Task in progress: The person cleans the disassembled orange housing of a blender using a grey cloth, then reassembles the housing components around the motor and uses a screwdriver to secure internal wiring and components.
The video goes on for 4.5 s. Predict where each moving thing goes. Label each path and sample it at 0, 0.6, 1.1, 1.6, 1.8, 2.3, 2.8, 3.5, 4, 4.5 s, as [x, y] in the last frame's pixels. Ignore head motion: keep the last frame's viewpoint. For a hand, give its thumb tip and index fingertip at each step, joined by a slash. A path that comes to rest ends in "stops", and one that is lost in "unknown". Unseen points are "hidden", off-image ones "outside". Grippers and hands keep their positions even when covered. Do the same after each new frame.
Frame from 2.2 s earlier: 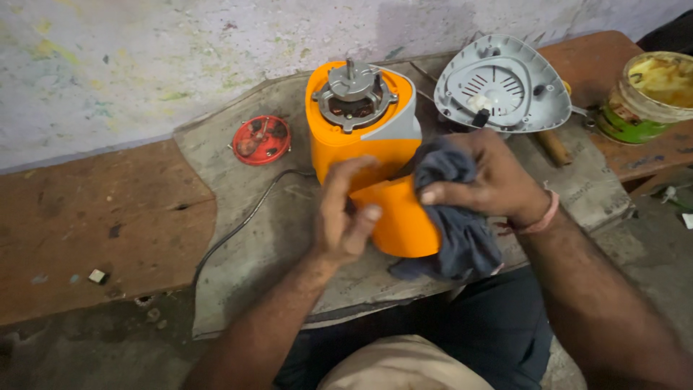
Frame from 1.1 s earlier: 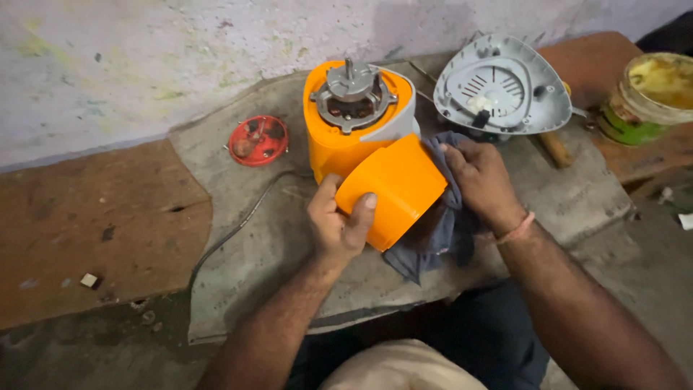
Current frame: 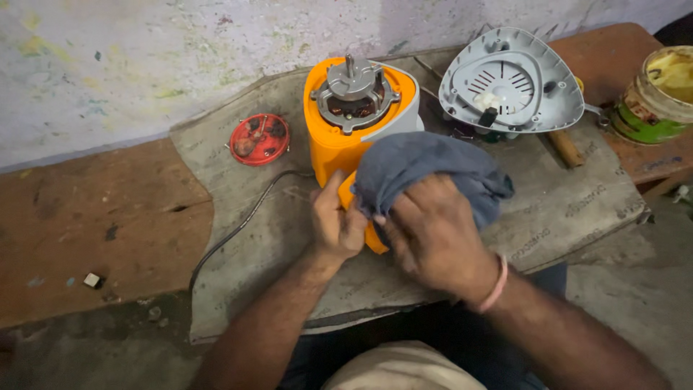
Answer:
orange blender top cover: [370, 206] [368, 196] [399, 189] [397, 196] [402, 185] [413, 207] [372, 197] [264, 180] [217, 74] [230, 63]
grey cloth: [428, 171] [436, 166] [456, 204] [448, 197] [459, 193] [495, 174] [468, 212] [472, 202] [553, 100] [636, 66]
left hand: [368, 197]/[362, 175] [369, 198]/[367, 180] [372, 196]/[368, 183] [375, 195]/[368, 184] [369, 203]/[365, 190] [338, 216]/[343, 153] [319, 207]/[326, 161] [241, 173]/[221, 138] [209, 100]/[137, 43] [226, 87]/[156, 33]
right hand: [397, 213]/[397, 196] [401, 215]/[404, 195] [451, 151]/[457, 165] [444, 166]/[431, 158] [457, 153]/[442, 155] [485, 224]/[470, 144] [475, 262]/[473, 248] [525, 178]/[503, 178] [546, 25]/[555, 20] [555, 4]/[575, 3]

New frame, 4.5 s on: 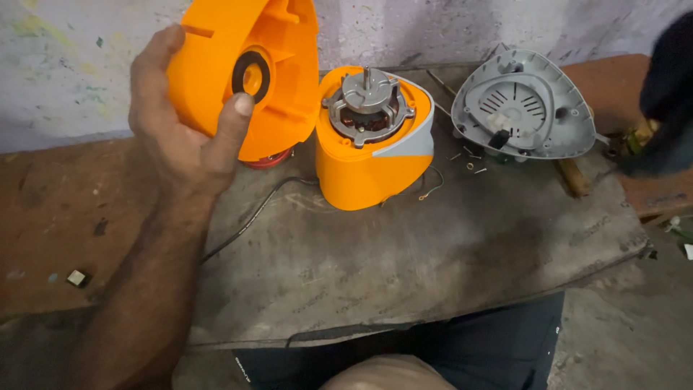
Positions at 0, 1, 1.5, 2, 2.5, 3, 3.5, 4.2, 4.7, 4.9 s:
orange blender top cover: [249, 76] [255, 67] [360, 63] [366, 80] [350, 86] [358, 72] [357, 74] [360, 82] stops
grey cloth: [663, 103] [514, 125] [544, 110] stops
left hand: [242, 100]/[176, 42] [259, 113]/[184, 30] [362, 145]/[334, 72] [359, 182]/[367, 113] [314, 154]/[255, 47] [302, 142]/[287, 22] [295, 128]/[292, 35] [308, 135]/[293, 42] stops
right hand: [580, 36]/[600, 35] [501, 101]/[513, 88] [448, 84]/[430, 82] [464, 86]/[415, 60] [415, 103]/[401, 46] [426, 110]/[409, 52] [412, 118]/[400, 62] [415, 123]/[399, 67] stops

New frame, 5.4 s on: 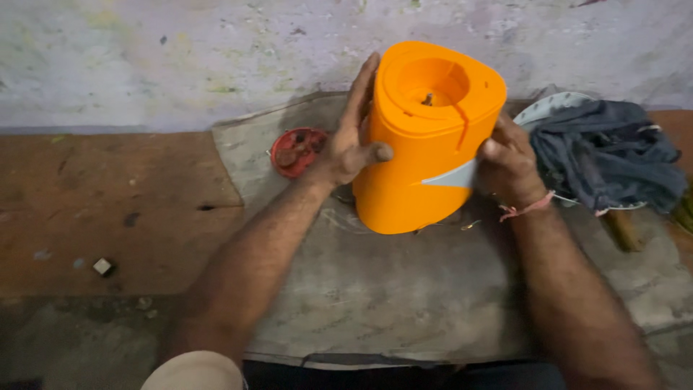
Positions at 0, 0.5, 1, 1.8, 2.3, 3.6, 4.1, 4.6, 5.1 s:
left hand: [390, 158]/[370, 62] [391, 166]/[370, 64] [388, 168]/[371, 64] [391, 179]/[376, 69] [396, 179]/[374, 70] [387, 182]/[374, 71] [382, 178]/[375, 68] [388, 184]/[377, 69] [393, 183]/[372, 69]
right hand: [490, 148]/[466, 98] [497, 143]/[473, 98] [493, 142]/[471, 99] [519, 129]/[483, 104] [505, 131]/[481, 107] [506, 135]/[487, 108] [500, 139]/[486, 114] [498, 137]/[489, 119] [506, 126]/[483, 108]

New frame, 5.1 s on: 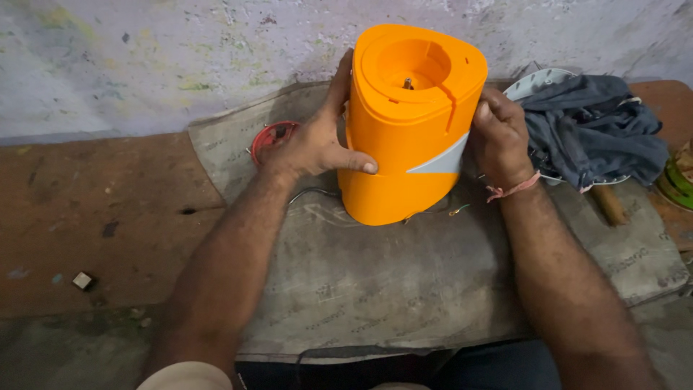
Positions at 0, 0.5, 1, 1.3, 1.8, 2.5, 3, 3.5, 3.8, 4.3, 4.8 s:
left hand: [372, 173]/[344, 57] [368, 173]/[347, 52] [366, 167]/[358, 58] [366, 174]/[355, 60] [366, 178]/[350, 57] [372, 179]/[344, 44] [392, 164]/[358, 49] [387, 169]/[358, 52] [388, 170]/[359, 54] [390, 171]/[350, 51] [387, 167]/[346, 52]

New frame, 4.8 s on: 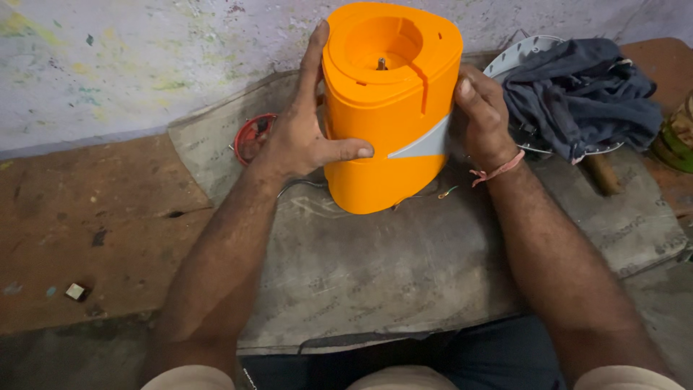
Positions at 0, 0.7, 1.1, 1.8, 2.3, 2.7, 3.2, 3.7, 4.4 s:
orange blender top cover: [390, 79] [379, 35] [374, 65] [379, 73] [387, 72] [385, 75] [382, 83] [385, 80] [387, 79]
left hand: [368, 156]/[315, 37] [299, 74]/[298, 27] [303, 81]/[314, 35] [313, 78]/[320, 36] [299, 52]/[331, 40] [305, 42]/[336, 51] [302, 63]/[325, 38] [306, 67]/[326, 33] [356, 122]/[310, 23]
right hand: [463, 86]/[434, 75] [442, 128]/[463, 44] [435, 120]/[445, 80] [441, 114]/[450, 28] [443, 104]/[447, 53] [453, 98]/[451, 65] [454, 83]/[442, 66] [456, 84]/[443, 65] [450, 97]/[440, 57]

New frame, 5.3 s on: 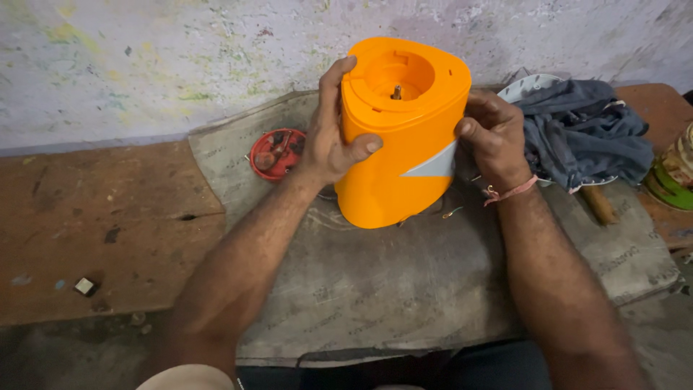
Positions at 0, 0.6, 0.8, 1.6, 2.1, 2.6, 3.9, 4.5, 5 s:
left hand: [375, 144]/[347, 64] [376, 150]/[344, 68] [380, 151]/[342, 70] [387, 149]/[360, 85] [382, 149]/[358, 83] [377, 143]/[355, 80] [355, 104]/[363, 61] [350, 105]/[359, 61] [349, 108]/[357, 63]
right hand: [459, 123]/[453, 98] [457, 128]/[453, 97] [459, 129]/[461, 81] [453, 139]/[465, 70] [461, 112]/[448, 69] [466, 80]/[443, 59] [461, 65]/[432, 49] [392, 135]/[394, 99] [447, 73]/[425, 65]

